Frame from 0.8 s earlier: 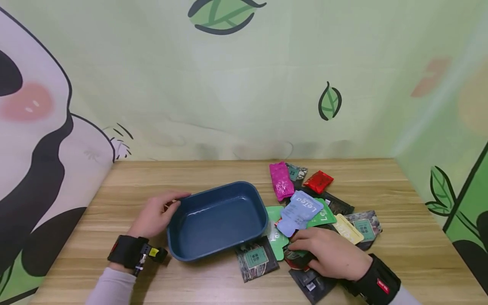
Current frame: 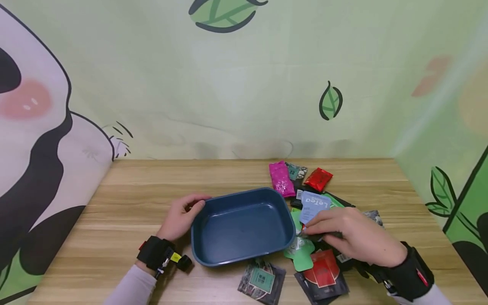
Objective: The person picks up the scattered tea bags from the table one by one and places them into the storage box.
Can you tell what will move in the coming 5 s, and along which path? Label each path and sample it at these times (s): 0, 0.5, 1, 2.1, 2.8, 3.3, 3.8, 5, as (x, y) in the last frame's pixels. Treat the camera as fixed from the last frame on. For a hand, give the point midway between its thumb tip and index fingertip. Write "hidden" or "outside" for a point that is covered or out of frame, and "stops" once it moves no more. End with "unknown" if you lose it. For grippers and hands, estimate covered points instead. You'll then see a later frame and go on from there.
dark tea bag with teal label: (309, 235) (261, 216) (253, 214) (245, 230) stops
magenta tea packet: (281, 180) (281, 180) (281, 180) (281, 180) (276, 177) (275, 178) (274, 178) (220, 216)
right hand: (304, 231) (264, 216) (255, 214) (252, 202) (266, 168) (265, 176) (268, 175) (214, 212)

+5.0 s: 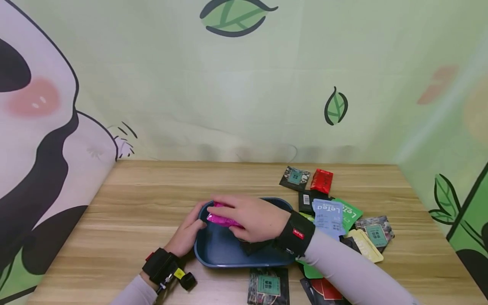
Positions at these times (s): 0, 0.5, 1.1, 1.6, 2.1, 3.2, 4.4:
magenta tea packet: (223, 219) (234, 243) stops
red tea packet: (322, 180) (322, 180) (322, 180) (322, 180) (319, 177) (319, 171) (276, 222)
right hand: (219, 214) (226, 222) (271, 199) (300, 186) (310, 171) (309, 173) (266, 218)

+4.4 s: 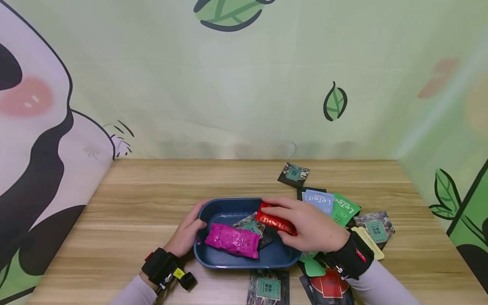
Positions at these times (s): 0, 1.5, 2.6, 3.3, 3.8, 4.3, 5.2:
light blue LeTea pouch: (319, 202) (309, 207) (309, 196) (311, 194) (310, 192) (296, 191) (259, 231)
right hand: (265, 216) (301, 197) (302, 197) (306, 195) (306, 191) (290, 191) (261, 219)

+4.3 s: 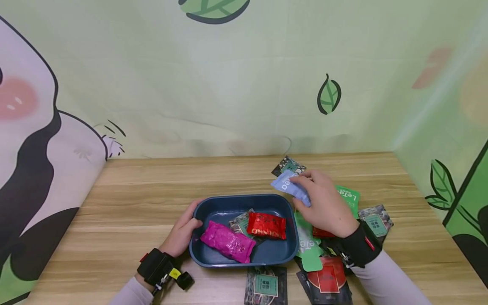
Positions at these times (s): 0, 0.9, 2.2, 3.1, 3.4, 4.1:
light blue LeTea pouch: (291, 187) (255, 228) stops
green LeTea pouch: (348, 201) (348, 201) (337, 201) (336, 189) (330, 181) (273, 207)
right hand: (285, 188) (256, 217) (321, 185) (325, 195) (323, 184) (269, 205)

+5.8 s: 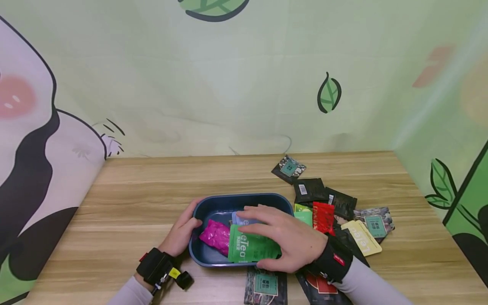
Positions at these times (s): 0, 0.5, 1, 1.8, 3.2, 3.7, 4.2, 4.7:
red tea packet: (324, 219) (324, 219) (324, 219) (320, 218) (321, 209) (293, 208) (258, 213) (260, 212)
right hand: (245, 239) (250, 232) (286, 207) (307, 210) (313, 207) (284, 207) (252, 213) (251, 213)

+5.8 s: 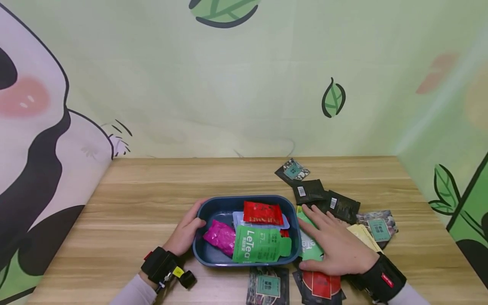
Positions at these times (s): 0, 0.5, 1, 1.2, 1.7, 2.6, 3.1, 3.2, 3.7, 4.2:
light green LeTea pouch: (308, 239) (308, 237) (308, 236) (310, 231) (312, 218) (259, 220) (273, 224) (275, 228) stops
right hand: (292, 232) (294, 229) (295, 228) (299, 224) (300, 212) (250, 216) (264, 218) (268, 218) (296, 228) (303, 270)

